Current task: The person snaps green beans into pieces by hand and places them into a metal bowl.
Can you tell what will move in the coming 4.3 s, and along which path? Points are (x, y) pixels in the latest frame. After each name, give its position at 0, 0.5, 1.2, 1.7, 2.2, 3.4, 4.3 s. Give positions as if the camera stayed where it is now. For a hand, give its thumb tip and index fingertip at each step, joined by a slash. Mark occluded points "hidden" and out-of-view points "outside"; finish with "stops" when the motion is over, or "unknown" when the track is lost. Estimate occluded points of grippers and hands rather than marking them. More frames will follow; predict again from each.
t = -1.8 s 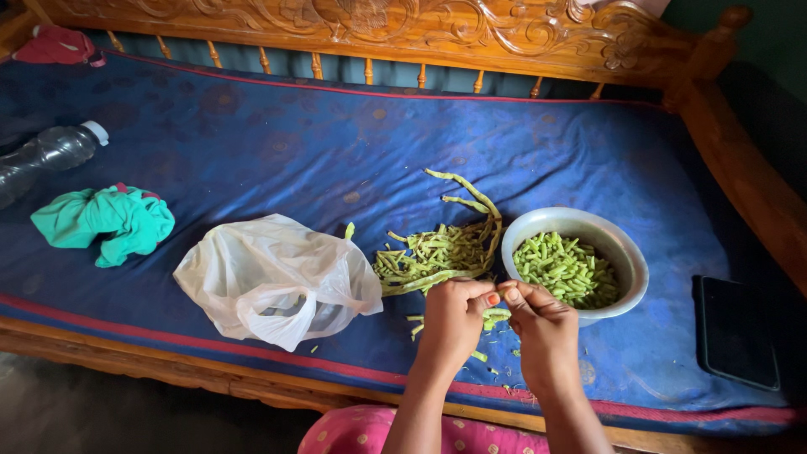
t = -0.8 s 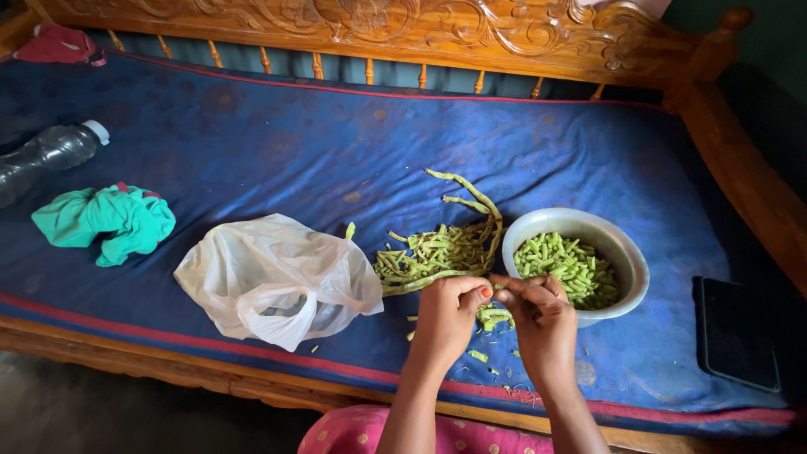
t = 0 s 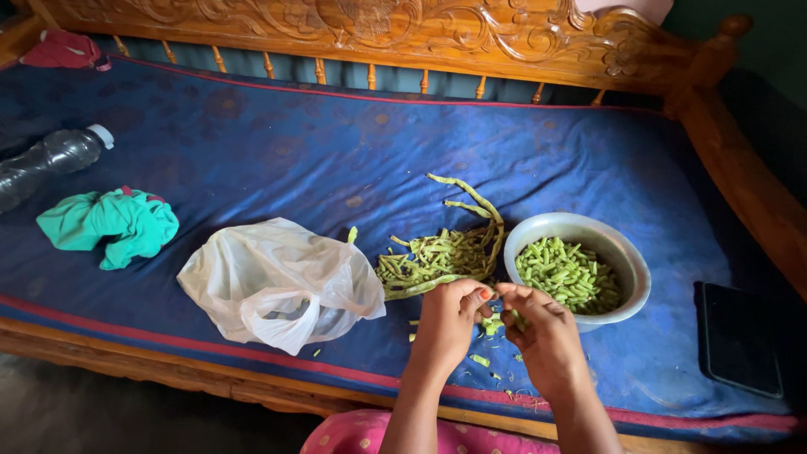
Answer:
green bean: (492, 295) (487, 297) (466, 278) (475, 290) (486, 300) (494, 297) (462, 262)
left hand: (487, 290)/(492, 295) (482, 285)/(489, 292) (454, 285)/(467, 264) (477, 300)/(478, 271) (483, 303)/(487, 304) (492, 293)/(496, 294) (458, 269)/(463, 254)
right hand: (519, 295)/(505, 286) (497, 304)/(494, 306) (502, 311)/(507, 286) (501, 307)/(490, 284) (508, 306)/(496, 292) (505, 297)/(504, 292) (512, 297)/(533, 279)

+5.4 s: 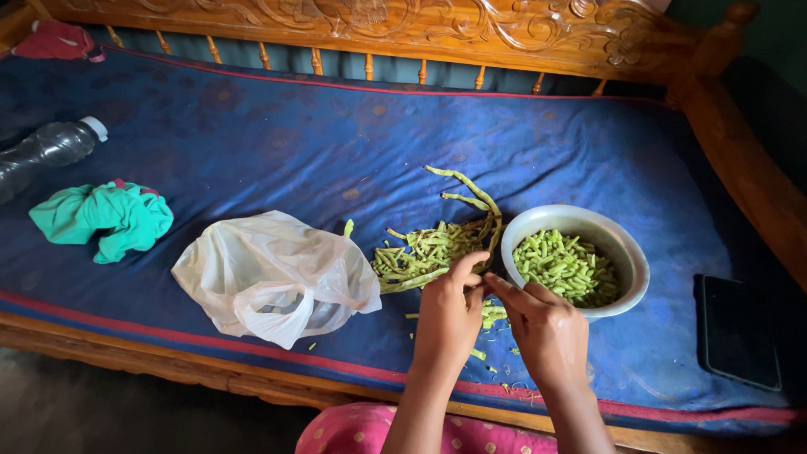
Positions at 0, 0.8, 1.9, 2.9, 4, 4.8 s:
green bean: (483, 277) (503, 291) (495, 282) (466, 265) (495, 294) (493, 286)
left hand: (481, 287)/(484, 253) (496, 292)/(499, 280) (487, 280)/(490, 278) (458, 274)/(463, 253) (486, 290)/(495, 258) (490, 284)/(492, 250)
right hand: (503, 295)/(494, 273) (522, 292)/(515, 280) (503, 286)/(503, 280) (510, 295)/(517, 280) (502, 295)/(499, 283) (512, 290)/(501, 281)

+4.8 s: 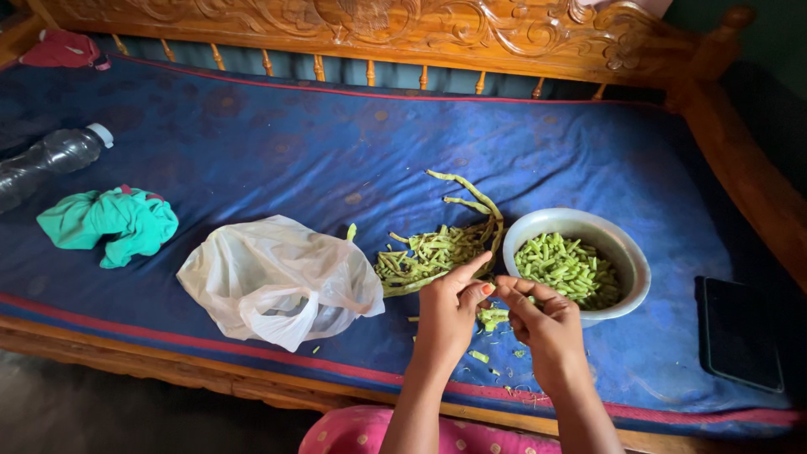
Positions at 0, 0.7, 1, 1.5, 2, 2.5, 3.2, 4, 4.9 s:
green bean: (492, 288) (502, 291) (459, 267) (453, 261) (484, 285) (490, 297) (500, 290) (500, 288) (464, 267)
left hand: (488, 286)/(490, 251) (493, 290)/(499, 286) (465, 265)/(473, 271) (451, 269)/(449, 255) (481, 289)/(474, 267) (488, 300)/(491, 294) (498, 290)/(500, 286) (492, 290)/(496, 287) (457, 272)/(454, 251)
right hand: (510, 291)/(499, 282) (512, 292)/(508, 291) (505, 297)/(501, 294) (515, 312)/(509, 287) (506, 295)/(508, 270) (514, 303)/(501, 290) (538, 278)/(530, 279) (510, 294)/(507, 293) (508, 303)/(509, 291)

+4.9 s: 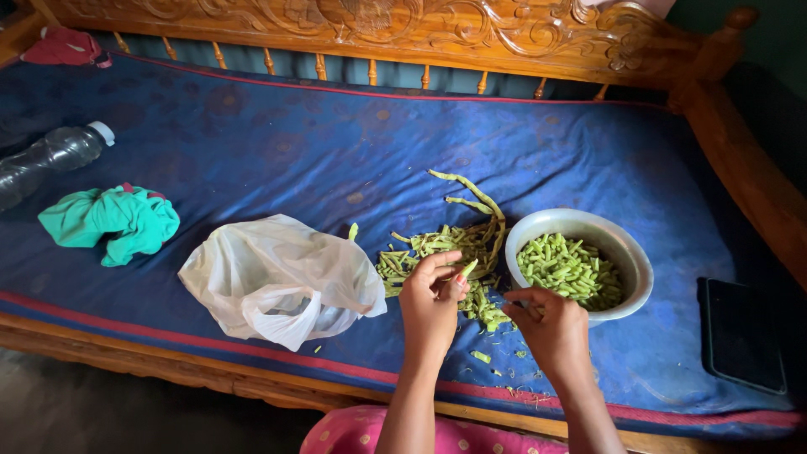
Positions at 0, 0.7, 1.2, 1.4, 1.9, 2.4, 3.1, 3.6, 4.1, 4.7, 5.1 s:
green bean: (468, 269) (468, 284) (483, 286) (484, 286) (488, 292) (500, 293) (510, 289) (500, 291) (492, 287) (481, 278) (454, 262)
left hand: (461, 274)/(458, 253) (457, 294)/(466, 270) (473, 293)/(476, 280) (472, 295)/(475, 282) (479, 299)/(484, 288) (492, 291)/(494, 290) (506, 289)/(509, 287) (498, 291)/(497, 287) (489, 287)/(485, 285) (482, 278)/(486, 287) (453, 261)/(456, 257)
right hand: (512, 305)/(513, 293) (596, 255)/(576, 279) (605, 243)/(598, 229) (612, 256)/(605, 252) (503, 309)/(493, 294) (519, 299)/(507, 294) (521, 294)/(519, 289) (540, 289)/(533, 285) (515, 293)/(508, 283) (501, 301)/(504, 303) (501, 297)/(501, 289)

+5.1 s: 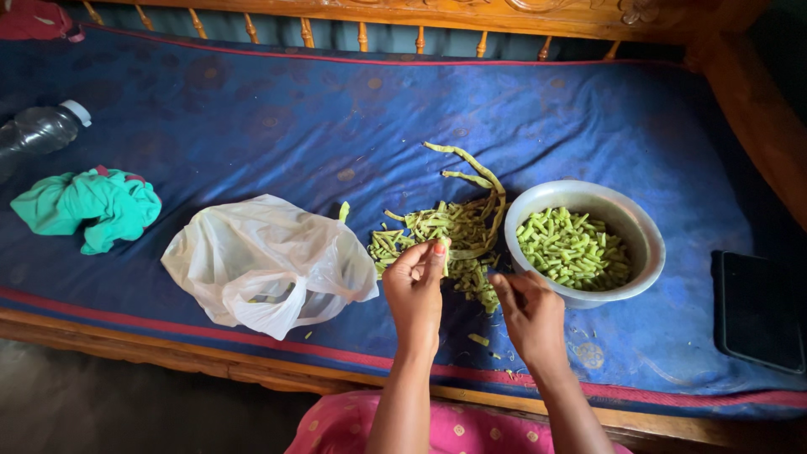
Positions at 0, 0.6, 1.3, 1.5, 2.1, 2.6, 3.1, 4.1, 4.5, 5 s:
left hand: (442, 247)/(446, 242) (466, 297)/(468, 302) (485, 306)/(486, 305) (484, 307)/(485, 308) (482, 306)/(485, 310) (514, 298)/(514, 304) (727, 435)/(701, 419) outside/(769, 443) outside outside/(729, 449)
right hand: (495, 283)/(496, 275) (498, 290)/(503, 278) (501, 298)/(499, 278) (500, 299)/(500, 280) (505, 293)/(513, 297) (502, 298)/(499, 271) (511, 299)/(494, 282) stops

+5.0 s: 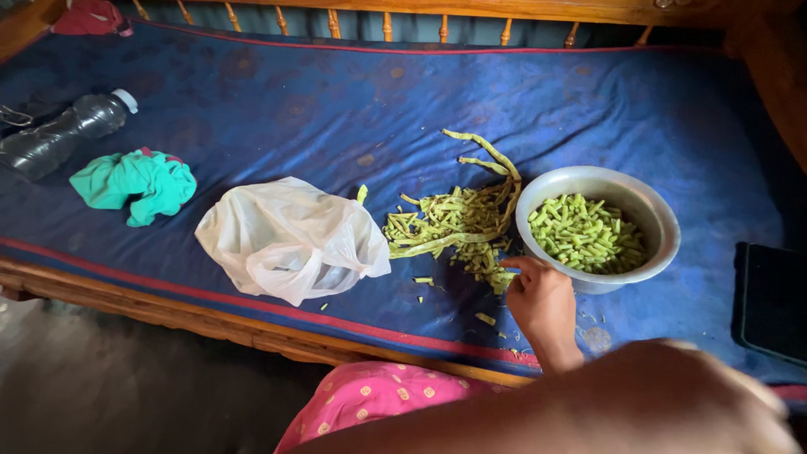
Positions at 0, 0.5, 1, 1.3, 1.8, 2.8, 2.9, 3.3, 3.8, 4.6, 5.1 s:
left hand: (700, 437)/(723, 423) (465, 276)/(472, 282) (402, 249)/(407, 246) (376, 271)/(380, 271) (379, 239)/(379, 251) (482, 276)/(485, 270) (483, 274)/(484, 267) (491, 275)/(494, 264) (475, 272)/(481, 268) (492, 268)/(493, 268) (495, 269)/(497, 263)
right hand: (522, 277)/(505, 261) (528, 288)/(516, 269) (530, 286)/(520, 276) (532, 293)/(520, 279) (532, 289)/(520, 280) (496, 278)/(493, 256) (498, 274)/(495, 254) (506, 281)/(503, 254) (498, 274)/(499, 255) (510, 269)/(507, 263) (509, 268)/(508, 263)

